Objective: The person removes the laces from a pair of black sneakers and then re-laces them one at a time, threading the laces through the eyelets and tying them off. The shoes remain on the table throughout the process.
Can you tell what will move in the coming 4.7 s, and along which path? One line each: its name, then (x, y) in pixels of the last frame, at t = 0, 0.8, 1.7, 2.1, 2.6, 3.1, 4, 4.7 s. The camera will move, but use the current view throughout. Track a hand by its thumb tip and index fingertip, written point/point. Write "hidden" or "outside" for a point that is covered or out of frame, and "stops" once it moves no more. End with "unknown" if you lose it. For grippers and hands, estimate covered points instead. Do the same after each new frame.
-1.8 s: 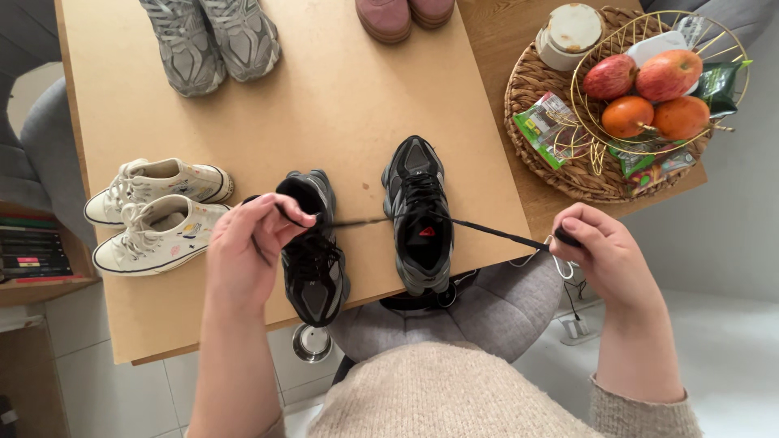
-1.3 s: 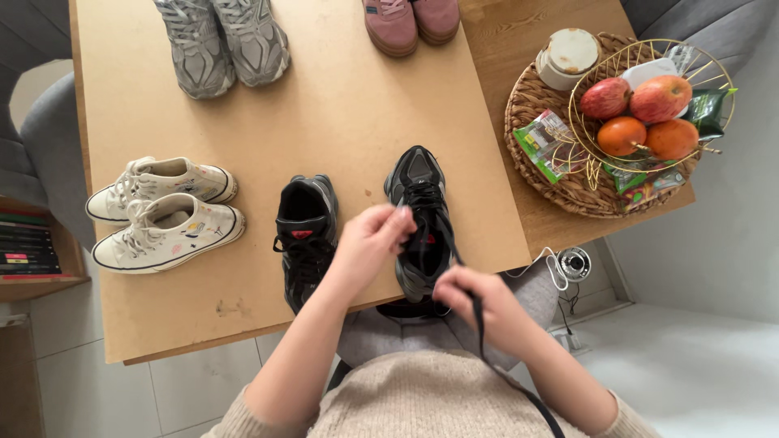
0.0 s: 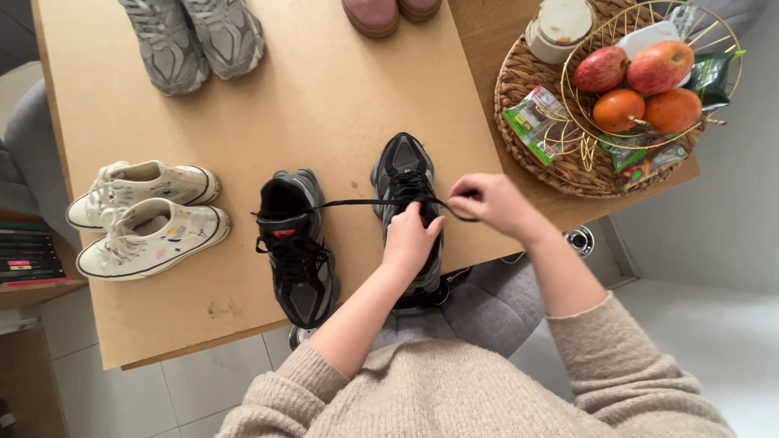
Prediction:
black sneaker with red tongue label: (409, 212) (409, 207) (415, 216) (399, 240) (392, 227) (401, 211) (393, 212) (395, 213)
black shoelace: (417, 200) (411, 195) (418, 206) (431, 236) (393, 206) (353, 242) (393, 196) (397, 195)
left hand: (443, 219)/(423, 211) (432, 219)/(421, 205) (386, 187)/(398, 193) (411, 220)/(416, 202) (381, 225)/(374, 226) (204, 322)/(219, 335) (385, 215)/(384, 207) (389, 221)/(383, 222)
right hand: (454, 202)/(454, 197) (433, 206)/(434, 203) (436, 221)/(446, 217) (435, 217)/(436, 209) (400, 227)/(402, 221) (409, 215)/(406, 199) (405, 217)/(398, 203) (410, 206)/(401, 207)

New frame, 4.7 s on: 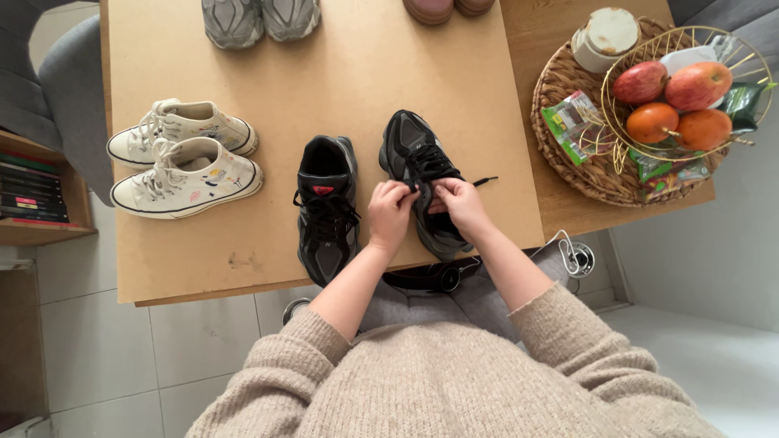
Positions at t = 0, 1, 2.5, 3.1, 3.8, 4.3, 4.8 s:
black shoelace: (426, 170) (452, 178) (432, 171) (450, 170) (438, 157) (435, 173) (428, 154)
left hand: (416, 193)/(410, 192) (429, 213)/(407, 201) (408, 149)/(412, 161) (449, 178)/(459, 174) (390, 160)/(390, 159) (384, 170)/(374, 164) (412, 149)/(414, 152)
right hand: (436, 184)/(426, 184) (542, 154)/(537, 156) (454, 210)/(461, 206) (475, 123)/(471, 129) (509, 137)/(514, 132) (489, 156)/(491, 155) (433, 149)/(435, 150)

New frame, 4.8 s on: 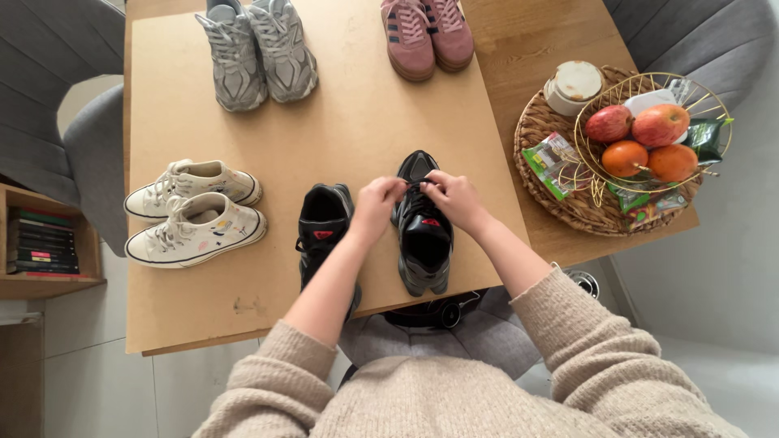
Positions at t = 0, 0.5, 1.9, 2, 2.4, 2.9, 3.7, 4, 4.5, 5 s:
black sneaker with red tongue label: (424, 224) (424, 224) (424, 224) (424, 224) (424, 224) (424, 224) (424, 224) (425, 220) (425, 246) (438, 243)
black sneaker with red tongue label: (323, 245) (323, 245) (323, 245) (323, 245) (323, 245) (323, 245) (323, 245) (330, 245) (357, 243) (356, 243)
black shoelace: (417, 192) (441, 198) (436, 194) (434, 193) (431, 196) (431, 193) (428, 202) (425, 254) stops
left hand: (403, 188)/(404, 191) (430, 213)/(424, 214) (439, 210)/(431, 210) (439, 207)/(428, 212) (427, 198)/(424, 208) (427, 192)/(429, 203) (397, 198)/(402, 198) (351, 241)/(330, 225) (367, 275)/(328, 240) (368, 271)/(336, 240)
right hand: (421, 187)/(423, 188) (456, 203)/(462, 199) (438, 193)/(440, 190) (433, 189)/(431, 185) (431, 214)/(431, 211) (431, 211)/(438, 205) (463, 222)/(468, 219) (444, 239)/(448, 231) (428, 212)/(419, 219) (438, 179)/(422, 175)

